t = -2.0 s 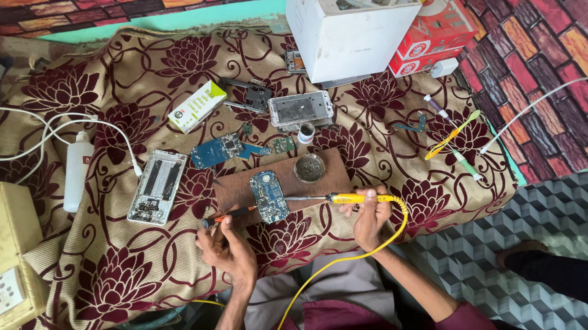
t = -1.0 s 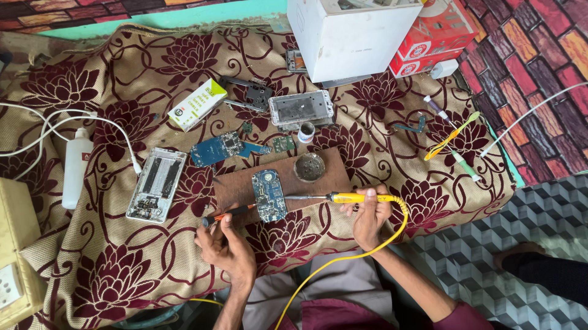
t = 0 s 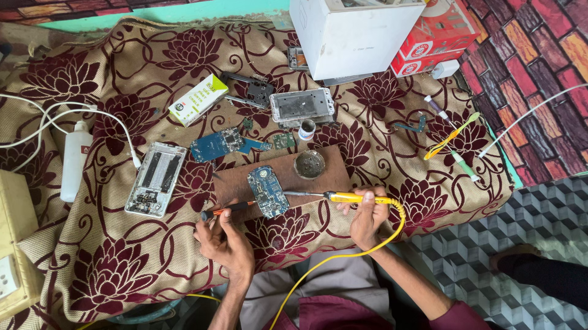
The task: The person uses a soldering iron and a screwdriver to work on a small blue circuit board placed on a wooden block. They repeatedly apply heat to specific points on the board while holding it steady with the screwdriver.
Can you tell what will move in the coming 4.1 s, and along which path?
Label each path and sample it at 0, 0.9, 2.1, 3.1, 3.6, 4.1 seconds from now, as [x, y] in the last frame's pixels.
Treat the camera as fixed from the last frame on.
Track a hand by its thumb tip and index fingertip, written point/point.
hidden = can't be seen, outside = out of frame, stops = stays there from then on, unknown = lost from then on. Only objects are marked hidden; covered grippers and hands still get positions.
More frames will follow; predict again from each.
yellow soldering iron: [345, 197] [347, 197] [348, 201] [350, 185] [356, 174] [350, 175]
right hand: [370, 194]/[359, 194] [374, 194]/[363, 194] [374, 194]/[363, 197] [372, 183]/[365, 183] [381, 169]/[373, 173] [372, 170]/[365, 176]

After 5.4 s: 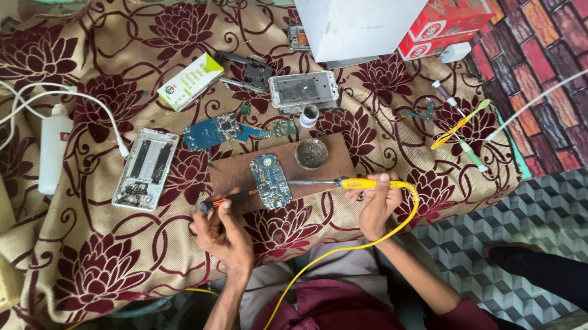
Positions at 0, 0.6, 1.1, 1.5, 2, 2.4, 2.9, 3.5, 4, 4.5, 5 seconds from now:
yellow soldering iron: [356, 183] [355, 184] [355, 185] [355, 190] [343, 202] [353, 194] [362, 187] [357, 189] stops
right hand: [386, 178]/[371, 179] [382, 176]/[369, 179] [384, 178]/[371, 180] [382, 184]/[373, 187] [365, 199]/[364, 200] [384, 191]/[373, 191] [396, 183]/[376, 183] [388, 184]/[372, 185] stops

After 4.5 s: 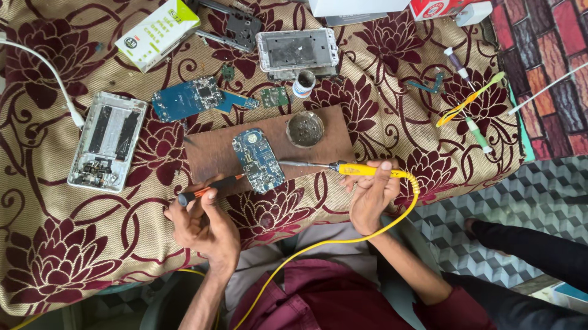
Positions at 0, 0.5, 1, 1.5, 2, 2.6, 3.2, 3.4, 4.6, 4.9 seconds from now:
yellow soldering iron: [355, 170] [352, 169] [351, 172] [353, 169] [356, 167] [350, 173] [350, 186] [339, 202] [349, 185] [348, 187]
orange and black screwdriver: [209, 189] [206, 190] [207, 185] [209, 187] [196, 180] [219, 180] [213, 181] [215, 177] stops
left hand: [208, 191]/[200, 188] [207, 189]/[197, 187] [208, 187]/[202, 187] [211, 186]/[204, 185] [193, 182]/[187, 177] [219, 181]/[216, 179] [212, 181]/[206, 186] [214, 181]/[204, 187] [217, 179]/[209, 181] [216, 179]/[208, 180]
right hand: [390, 166]/[371, 165] [387, 166]/[368, 165] [384, 165]/[368, 167] [388, 167]/[368, 165] [393, 169]/[373, 163] [384, 173]/[368, 168] [379, 192]/[369, 185] [358, 218]/[362, 202] [378, 185]/[371, 183] [375, 190]/[369, 186]

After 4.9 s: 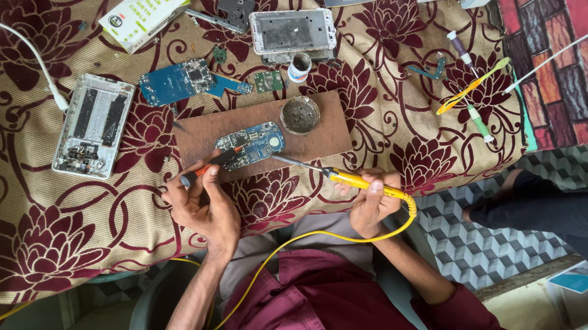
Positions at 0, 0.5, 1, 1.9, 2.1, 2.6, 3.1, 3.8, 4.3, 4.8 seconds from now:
yellow soldering iron: [347, 179] [346, 180] [344, 179] [349, 168] [359, 146] [359, 133] [360, 120] [369, 126] [361, 132] [361, 130]
right hand: [375, 182]/[369, 179] [374, 183]/[369, 179] [369, 183]/[366, 181] [380, 176]/[369, 165] [398, 150]/[381, 145] [391, 131]/[383, 133] [388, 119]/[380, 121] [400, 117]/[392, 127] [391, 128]/[379, 134] [389, 129]/[380, 134]

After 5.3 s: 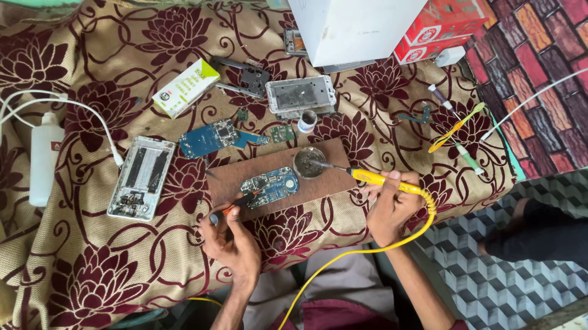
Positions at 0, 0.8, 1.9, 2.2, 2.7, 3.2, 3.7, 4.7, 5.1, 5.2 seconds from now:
yellow soldering iron: [367, 176] [349, 186] [353, 200] [349, 205] [349, 201] [348, 197] stops
orange and black screwdriver: [232, 206] [232, 209] [230, 215] [226, 215] [229, 225] [224, 219] [227, 218] [219, 216] stops
left hand: [232, 207]/[227, 205] [233, 211]/[229, 209] [228, 214]/[224, 215] [226, 215]/[219, 215] [227, 227]/[221, 226] [222, 220]/[217, 218] [226, 220]/[220, 219] [216, 220]/[208, 216] [217, 215]/[210, 210] [216, 214]/[210, 212]
right hand: [392, 172]/[386, 177] [376, 180]/[362, 178] [377, 201]/[367, 194] [375, 204]/[367, 197] [373, 205]/[361, 198] [372, 201]/[360, 194] [374, 198]/[362, 192] stops

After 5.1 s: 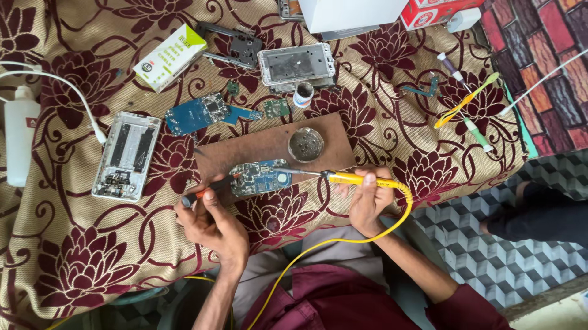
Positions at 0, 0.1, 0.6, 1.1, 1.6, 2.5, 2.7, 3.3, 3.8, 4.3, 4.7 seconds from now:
yellow soldering iron: [345, 178] [344, 176] [345, 175] [342, 175] [333, 168] [324, 151] [335, 147] [358, 163] [353, 174] [353, 182] [352, 184]
left hand: [207, 193]/[199, 188] [205, 193]/[199, 190] [208, 191]/[202, 189] [209, 192]/[206, 193] stops
right hand: [370, 177]/[361, 174] [368, 177]/[360, 172] [373, 173]/[361, 169] [366, 173]/[356, 171] [353, 160]/[354, 165] [340, 128]/[349, 152] [355, 129]/[351, 148] [384, 149]/[367, 159] [389, 174]/[368, 165] [379, 183]/[373, 176] [377, 183]/[371, 176]

